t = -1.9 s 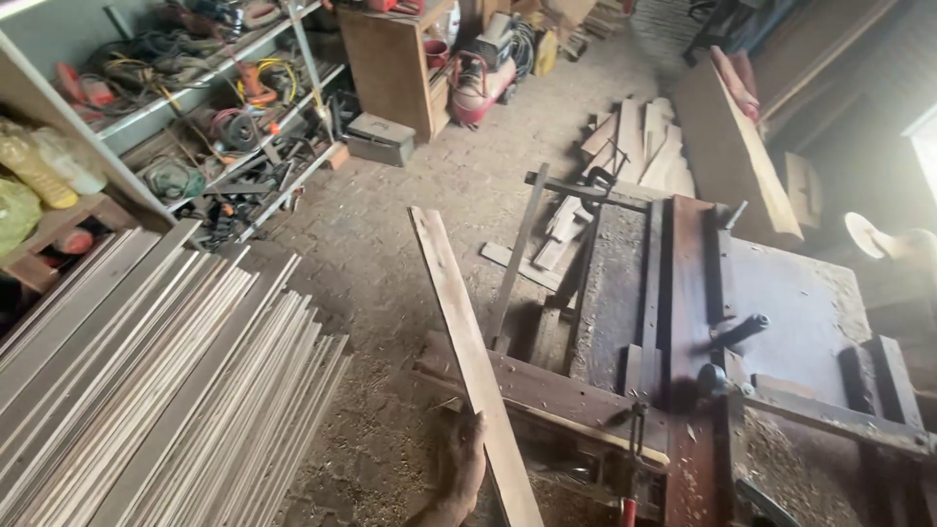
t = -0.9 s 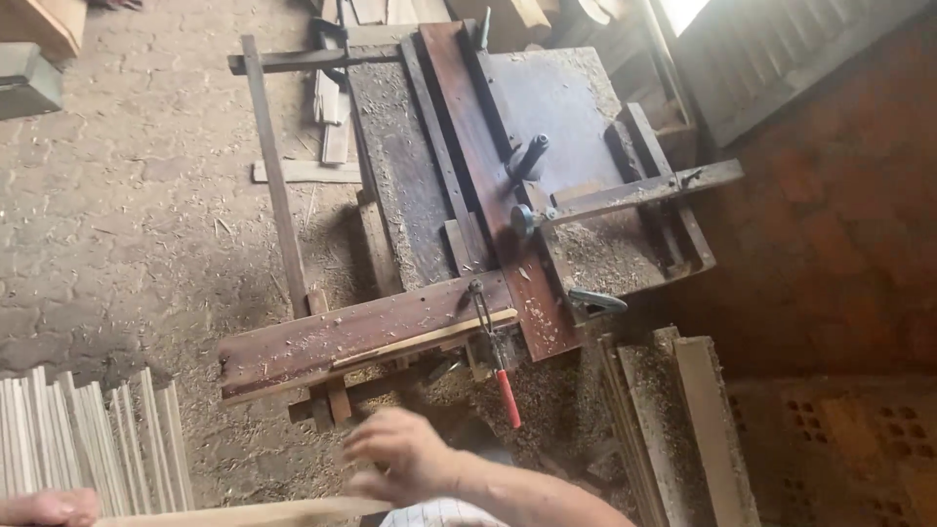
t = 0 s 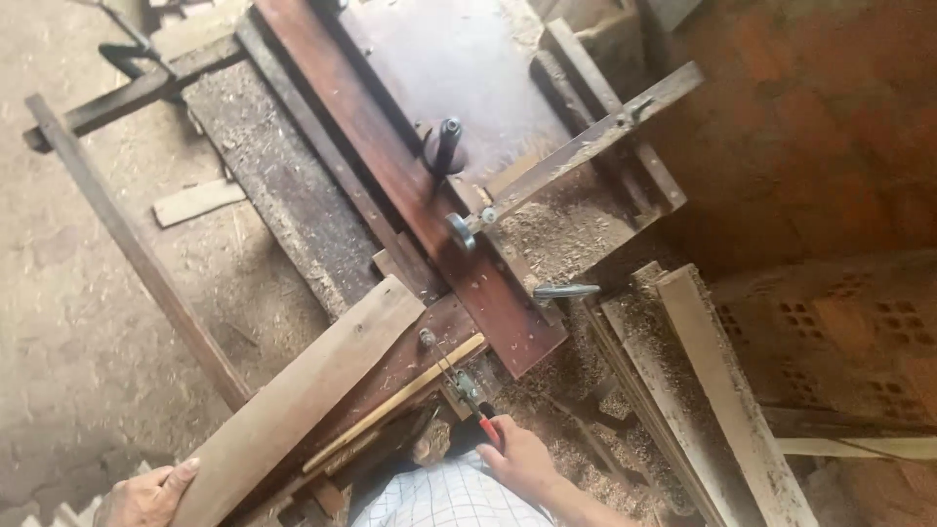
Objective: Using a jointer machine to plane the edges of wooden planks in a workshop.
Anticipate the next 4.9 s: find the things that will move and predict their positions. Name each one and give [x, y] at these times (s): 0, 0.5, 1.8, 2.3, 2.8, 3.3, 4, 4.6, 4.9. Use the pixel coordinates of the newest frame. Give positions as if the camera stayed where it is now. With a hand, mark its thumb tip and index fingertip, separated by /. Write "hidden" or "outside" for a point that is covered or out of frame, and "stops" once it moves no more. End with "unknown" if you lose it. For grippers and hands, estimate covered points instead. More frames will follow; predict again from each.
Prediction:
long pale wooden plank: [256, 436] [310, 398] [338, 398] [305, 411] [319, 395] [282, 423] [279, 422] [289, 416] [289, 407]
red-handled toggle clamp: [466, 389] [464, 398] [466, 387] [459, 376] [459, 376] [459, 376] [454, 379] stops
left hand: [194, 458]/[190, 480] [241, 416]/[234, 417] [343, 385]/[308, 401] [362, 438]/[324, 403] [348, 444]/[333, 399] [418, 393]/[394, 350] [421, 382]/[403, 348] [420, 386]/[407, 345] [419, 378]/[402, 340]
right hand: [486, 445]/[491, 436] [489, 456]/[490, 446] [478, 444]/[485, 416] [491, 342]/[489, 333] [428, 338]/[417, 297] [462, 363]/[436, 309] [479, 433]/[481, 411] [473, 429]/[476, 418] [460, 426]/[467, 405]

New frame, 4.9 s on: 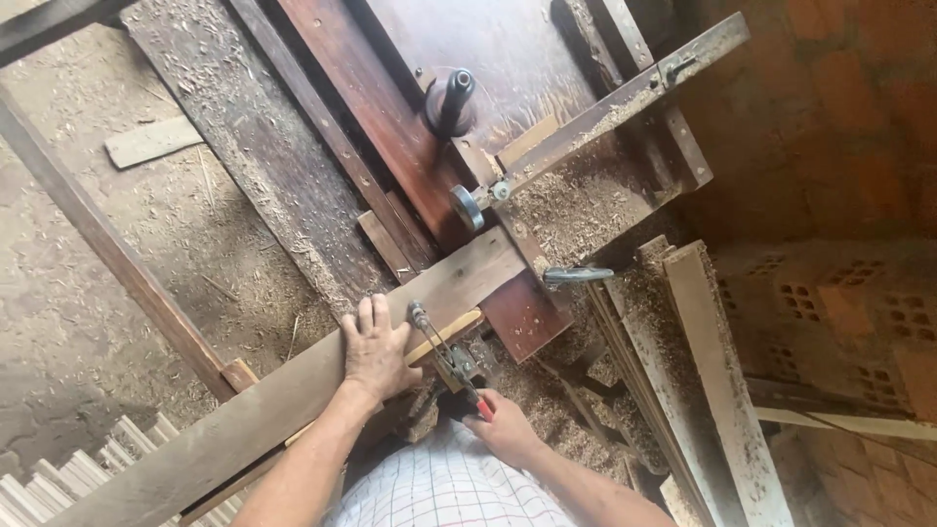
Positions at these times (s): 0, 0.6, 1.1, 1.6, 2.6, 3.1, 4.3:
long pale wooden plank: [278, 405] [263, 347] [225, 249] [215, 224] [196, 209] [185, 202] [67, 135]
reddish wooden sliding jig: [315, 432] [301, 377] [268, 294] [254, 271] [236, 259] [228, 252] [131, 182]
red-handled toggle clamp: [454, 366] [437, 327] [386, 259] [375, 238] [364, 228] [359, 218] [304, 144]
left hand: [422, 372]/[403, 330] [399, 332]/[386, 290] [350, 265]/[341, 213] [344, 245]/[334, 193] [330, 233]/[324, 172] [325, 226]/[319, 160] [259, 149]/[248, 96]
right hand: [464, 423]/[471, 398] [409, 276]/[402, 234] [363, 194]/[351, 155] [353, 178]/[343, 138] [341, 164]/[332, 125] [336, 157]/[326, 118] [282, 73]/[284, 57]

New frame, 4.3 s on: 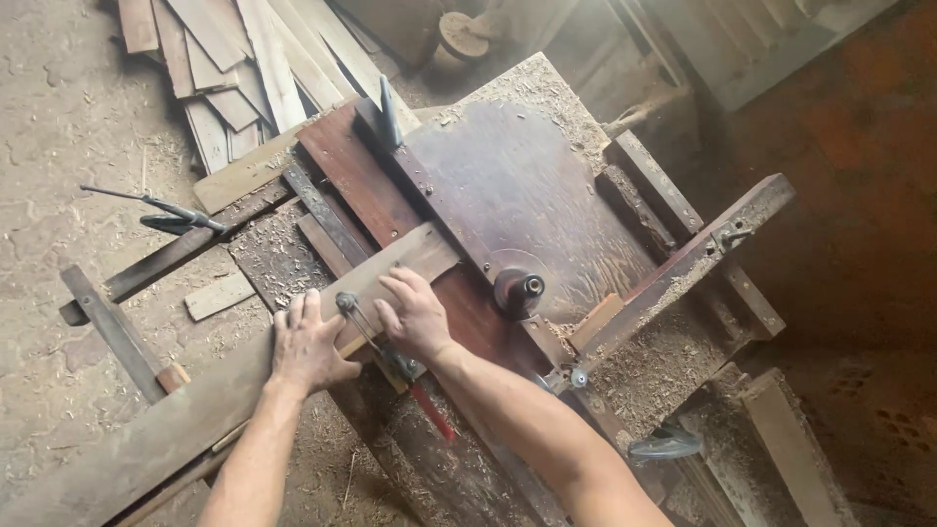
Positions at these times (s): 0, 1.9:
long pale wooden plank: [205, 407] outside
left hand: [354, 370]/[344, 321] outside

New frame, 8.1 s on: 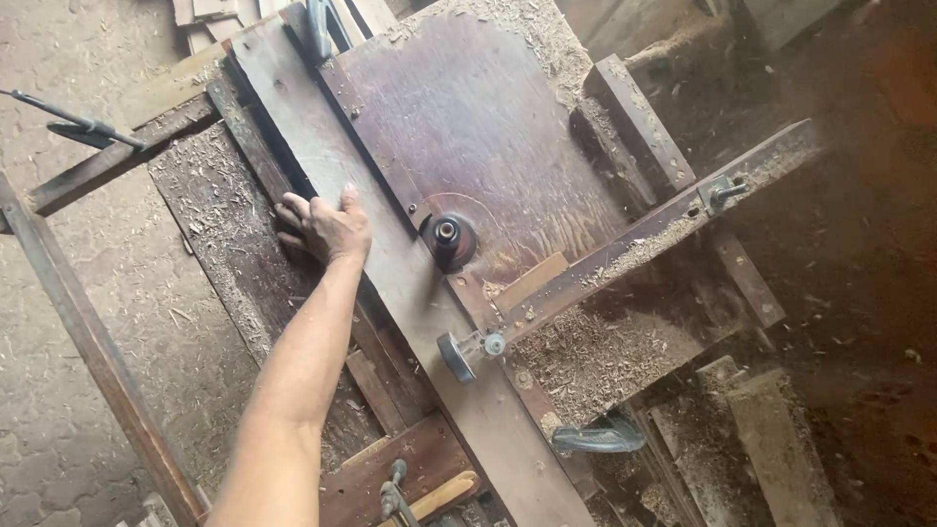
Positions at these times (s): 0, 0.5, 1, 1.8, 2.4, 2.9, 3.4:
long pale wooden plank: [417, 307] [392, 265] [406, 280] [349, 206] [317, 154] [274, 94] [259, 52]
left hand: [352, 189]/[325, 204] [327, 148]/[303, 167] [380, 236]/[340, 251] [386, 251]/[353, 258] [359, 204]/[326, 214] [330, 154]/[305, 161] [318, 113]/[284, 114]

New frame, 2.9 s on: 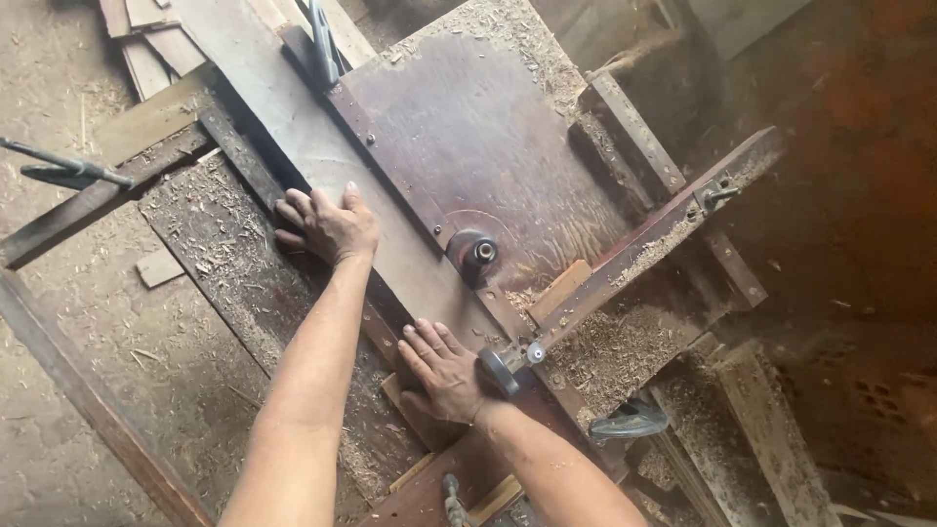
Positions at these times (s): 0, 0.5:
long pale wooden plank: [300, 132] [279, 89]
left hand: [354, 187]/[324, 194] [335, 145]/[296, 147]
right hand: [407, 394]/[404, 339] [378, 349]/[374, 293]

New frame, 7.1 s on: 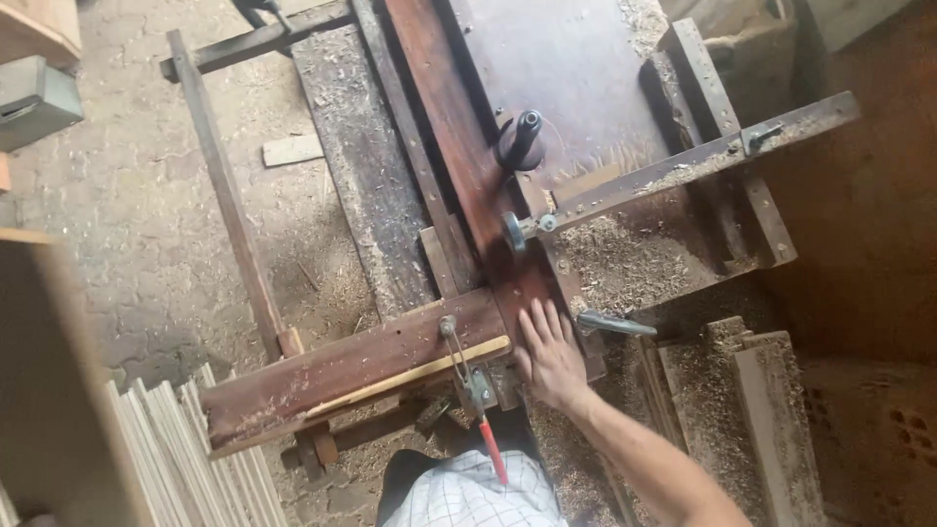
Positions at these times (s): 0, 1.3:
right hand: [517, 354]/[524, 314] [472, 460]/[479, 447]

